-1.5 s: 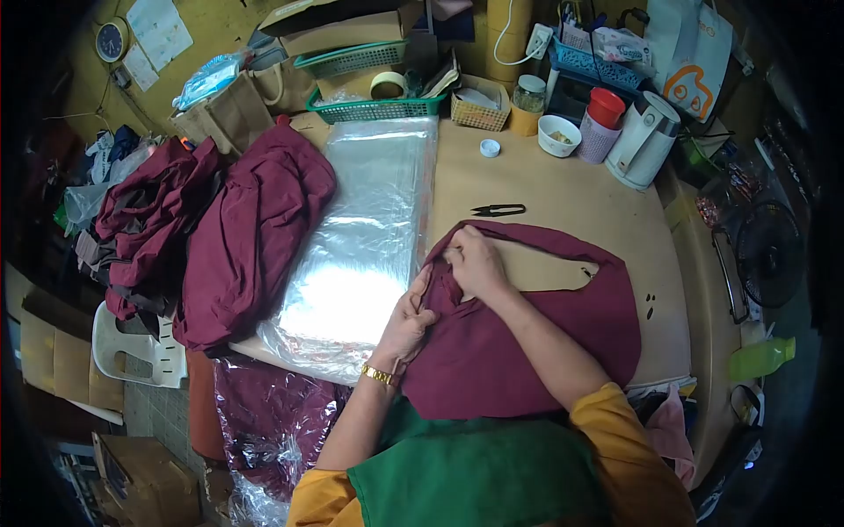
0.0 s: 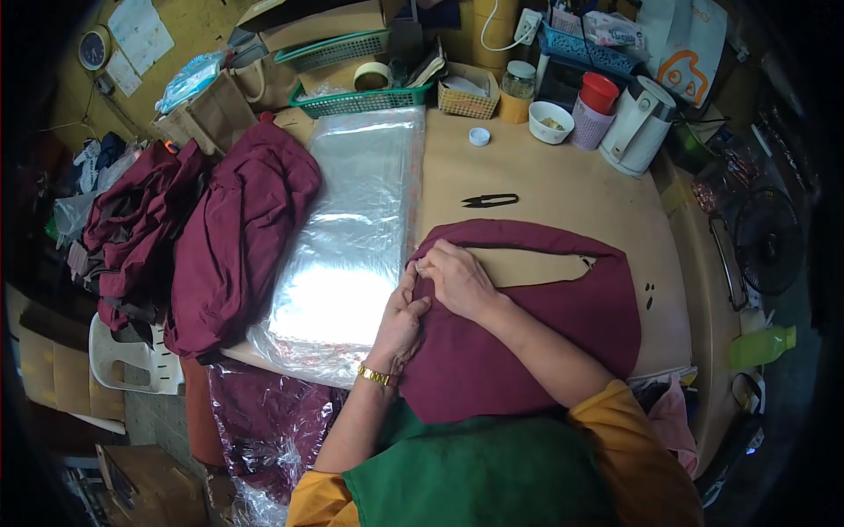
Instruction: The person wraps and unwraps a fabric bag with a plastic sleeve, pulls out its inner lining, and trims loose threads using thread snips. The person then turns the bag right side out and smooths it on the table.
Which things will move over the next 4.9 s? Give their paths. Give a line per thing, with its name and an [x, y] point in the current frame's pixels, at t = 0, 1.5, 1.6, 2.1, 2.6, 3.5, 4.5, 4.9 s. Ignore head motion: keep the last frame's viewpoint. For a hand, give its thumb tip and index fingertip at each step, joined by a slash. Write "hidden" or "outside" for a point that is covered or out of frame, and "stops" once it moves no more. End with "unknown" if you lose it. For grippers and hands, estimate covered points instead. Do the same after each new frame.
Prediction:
maroon fabric shoulder bag: [514, 345] [515, 338] [515, 339] [514, 344] [512, 346] [510, 347] [417, 334] [417, 338]
small white cloth: [423, 265] [457, 271] [441, 273] [438, 271] [444, 294] [435, 284] [497, 222] [507, 222]
left hand: [430, 305]/[415, 264] [439, 293]/[413, 260] [438, 293]/[411, 260] [439, 292]/[413, 258] [434, 300]/[412, 260] [433, 310]/[411, 260] [490, 278]/[491, 248] [484, 292]/[495, 268]
right hand: [431, 272]/[429, 271] [463, 273]/[460, 271] [445, 272]/[442, 271] [446, 274]/[450, 277] [452, 290]/[455, 292] [446, 289]/[447, 290] [499, 212]/[498, 210] [514, 210]/[512, 207]

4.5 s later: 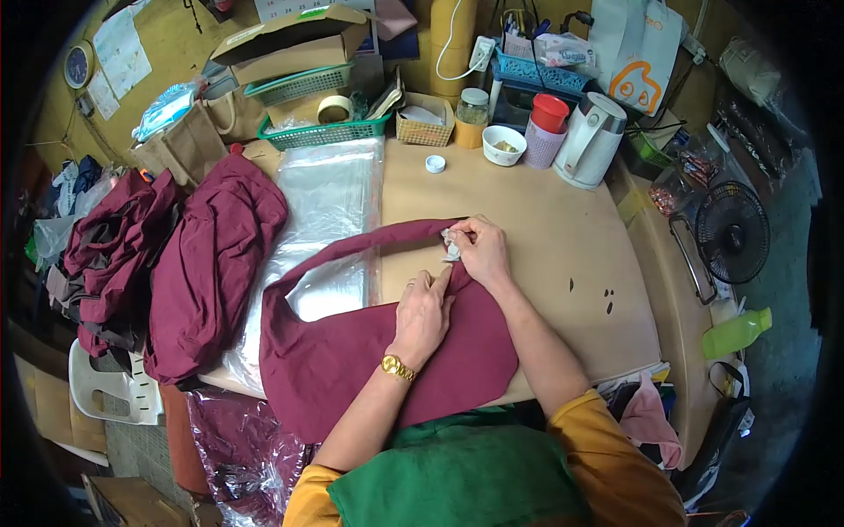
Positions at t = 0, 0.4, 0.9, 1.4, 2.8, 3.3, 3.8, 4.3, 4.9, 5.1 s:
maroon fabric shoulder bag: [382, 353] [383, 355] [382, 355] [380, 353] [409, 367] [413, 369] [413, 373] [412, 374] [415, 357] [417, 350]
small white cloth: [451, 244] [462, 244] [452, 257] [454, 270] [454, 256] [447, 277] [451, 259] [449, 283] [442, 170] [442, 170]
left hand: [447, 297]/[446, 268] [442, 310]/[452, 287] [443, 313]/[451, 288] [442, 308]/[449, 288] [456, 283]/[446, 296] [461, 297]/[441, 300] [464, 298]/[442, 301] [467, 299]/[440, 302] [381, 271]/[371, 269] [339, 239]/[334, 240]
right hand: [453, 234]/[452, 232] [468, 232]/[466, 229] [455, 254]/[458, 257] [458, 266]/[462, 269] [454, 246]/[452, 248] [453, 279]/[452, 278] [457, 262]/[456, 262] [455, 280]/[460, 283] [444, 317]/[457, 308] [460, 310]/[475, 286]

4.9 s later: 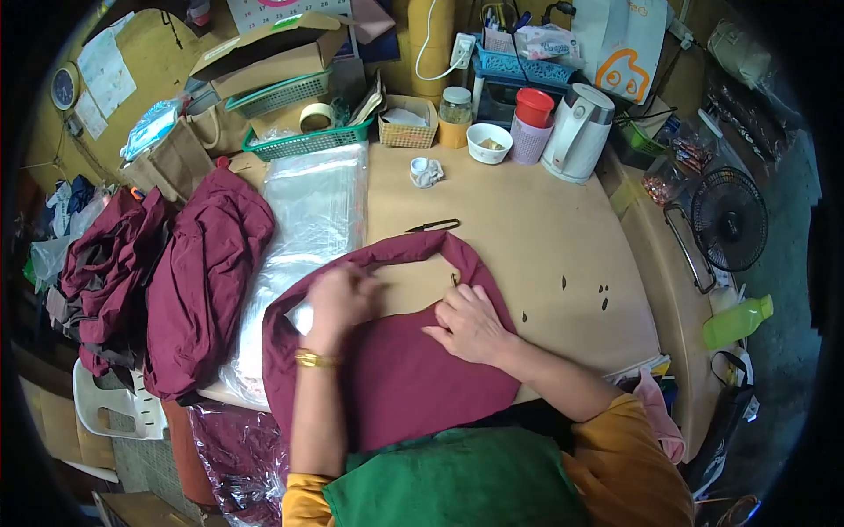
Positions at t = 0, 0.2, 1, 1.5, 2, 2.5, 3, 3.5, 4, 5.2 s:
maroon fabric shoulder bag: [402, 366] [401, 359] [431, 330] [428, 331] [424, 325] [426, 325] [429, 302] [446, 289] stops
left hand: [366, 281]/[357, 278] [323, 251]/[317, 252] [342, 398]/[360, 378] [391, 380]/[383, 337] [303, 259]/[330, 254] [301, 264]/[335, 248] [412, 335]/[401, 299] [268, 366]/[262, 365] [285, 345]/[254, 315] [254, 351]/[240, 323]
right hand: [432, 323]/[445, 314] [449, 315]/[463, 290] [555, 344]/[556, 336] [479, 357]/[481, 309] [534, 213]/[492, 217] [530, 224]/[498, 214] [410, 358]/[409, 312] [319, 375]/[310, 343] [269, 400]/[261, 392] [279, 372]/[255, 328]

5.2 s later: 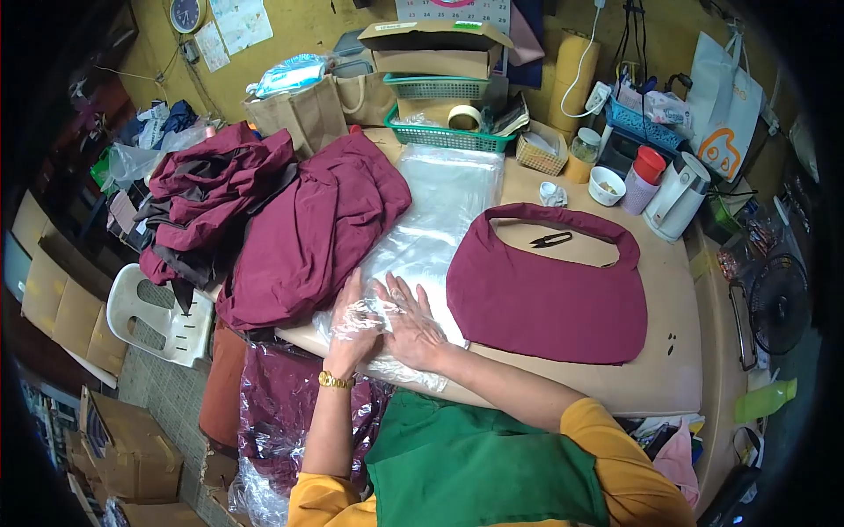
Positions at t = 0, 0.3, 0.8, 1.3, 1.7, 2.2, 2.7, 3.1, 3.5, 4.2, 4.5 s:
clear plastic sleeve: [402, 263] [401, 264] [401, 271] [384, 320] [231, 426] [410, 369] [489, 397] [500, 370] [489, 360] [493, 353] [501, 369]
left hand: [370, 305]/[366, 275] [357, 282]/[358, 267] [355, 331]/[361, 324] [302, 362]/[319, 355] [103, 473]/[86, 457] [501, 402]/[514, 374] [502, 346]/[484, 344] [485, 338]/[470, 319] [411, 314]/[394, 314] [394, 295]/[382, 284] [413, 299]/[415, 301]
right hand: [386, 332]/[380, 284] [380, 340]/[369, 305] [368, 341]/[363, 327] [390, 318]/[385, 315] [380, 342]/[373, 336] [497, 350]/[499, 350] [557, 364]/[553, 358] [574, 321]/[581, 310] [576, 320]/[583, 306] [602, 307]/[605, 306] [625, 315]/[627, 314]

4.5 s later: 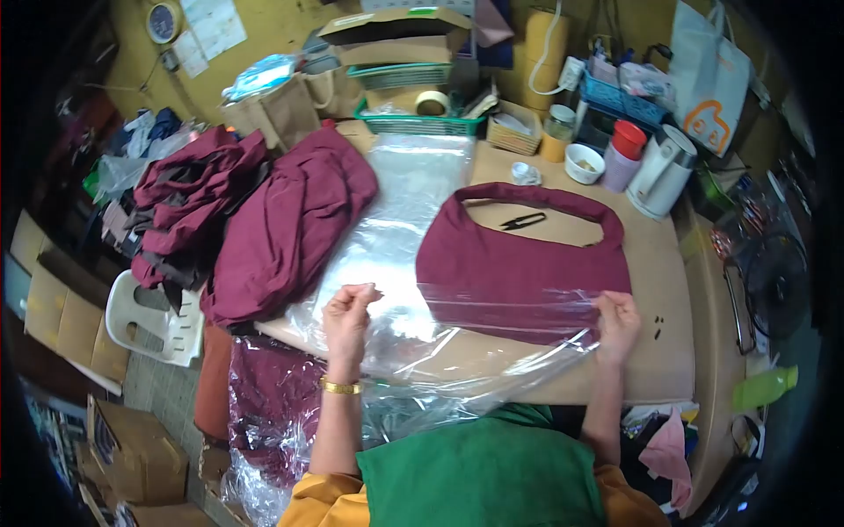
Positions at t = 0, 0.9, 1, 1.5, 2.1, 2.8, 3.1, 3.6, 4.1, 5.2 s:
maroon fabric shoulder bag: [524, 285] [524, 285] [524, 285] [524, 285] [524, 285] [524, 285] [524, 285] [524, 285] [524, 285] [526, 316]
clear plastic sleeve: [462, 356] [480, 383] [474, 368] [455, 369] [485, 355] [459, 340] [440, 355] [451, 349] [446, 336] [411, 277]
left hand: [369, 287]/[372, 289] [442, 370]/[447, 378] [398, 307]/[411, 320] [313, 292]/[347, 293] [386, 365]/[399, 360] [297, 290]/[335, 302] [286, 273]/[310, 289] [304, 289]/[309, 307] [286, 286]/[318, 299] [464, 337]/[455, 299]
right hand: [601, 297]/[603, 297] [634, 289]/[624, 300] [590, 324]/[593, 334] [578, 365]/[584, 378] [610, 311]/[604, 325] [587, 315]/[568, 330] [583, 317]/[569, 339] [543, 382]/[544, 384] [556, 382]/[556, 384] [520, 230]/[520, 223]

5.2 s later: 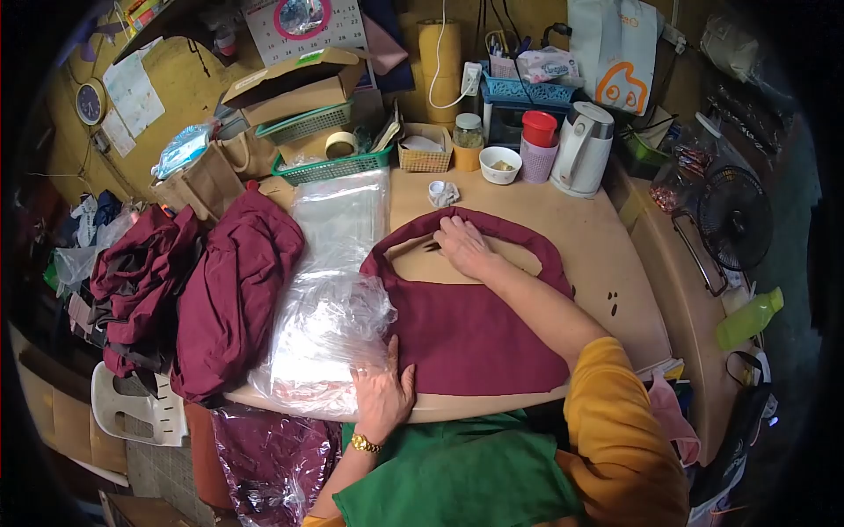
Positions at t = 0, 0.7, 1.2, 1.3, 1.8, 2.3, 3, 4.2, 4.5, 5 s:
maroon fabric shoulder bag: [468, 332] [462, 332] [461, 331] [465, 329] [482, 328] [475, 324] [423, 345] [452, 318] [366, 286] [462, 227]
black thread snips: [434, 245] [426, 196] [445, 188] [445, 188] [445, 188] [445, 188] [445, 188] [445, 188] [445, 188] hidden
clear plastic sleeve: [346, 323] [337, 322] [345, 303] [337, 301] [383, 294] [356, 300] [329, 337] [355, 293] [373, 295] [455, 258]
left hand: [411, 367]/[391, 334] [411, 367]/[390, 337] [413, 325]/[391, 292] [406, 320]/[383, 288] [472, 343]/[446, 306] [466, 352]/[425, 303] [302, 414]/[268, 377] [323, 315]/[349, 261] [430, 382]/[466, 353] [397, 380]/[414, 345]
right hand: [445, 250]/[443, 243] [424, 203]/[427, 186] [486, 344]/[492, 303] [524, 322]/[536, 287] [513, 403]/[506, 360] [537, 368]/[530, 349] [415, 314]/[378, 279] [500, 321]/[497, 285] [413, 287]/[407, 289] [489, 226]/[502, 215]

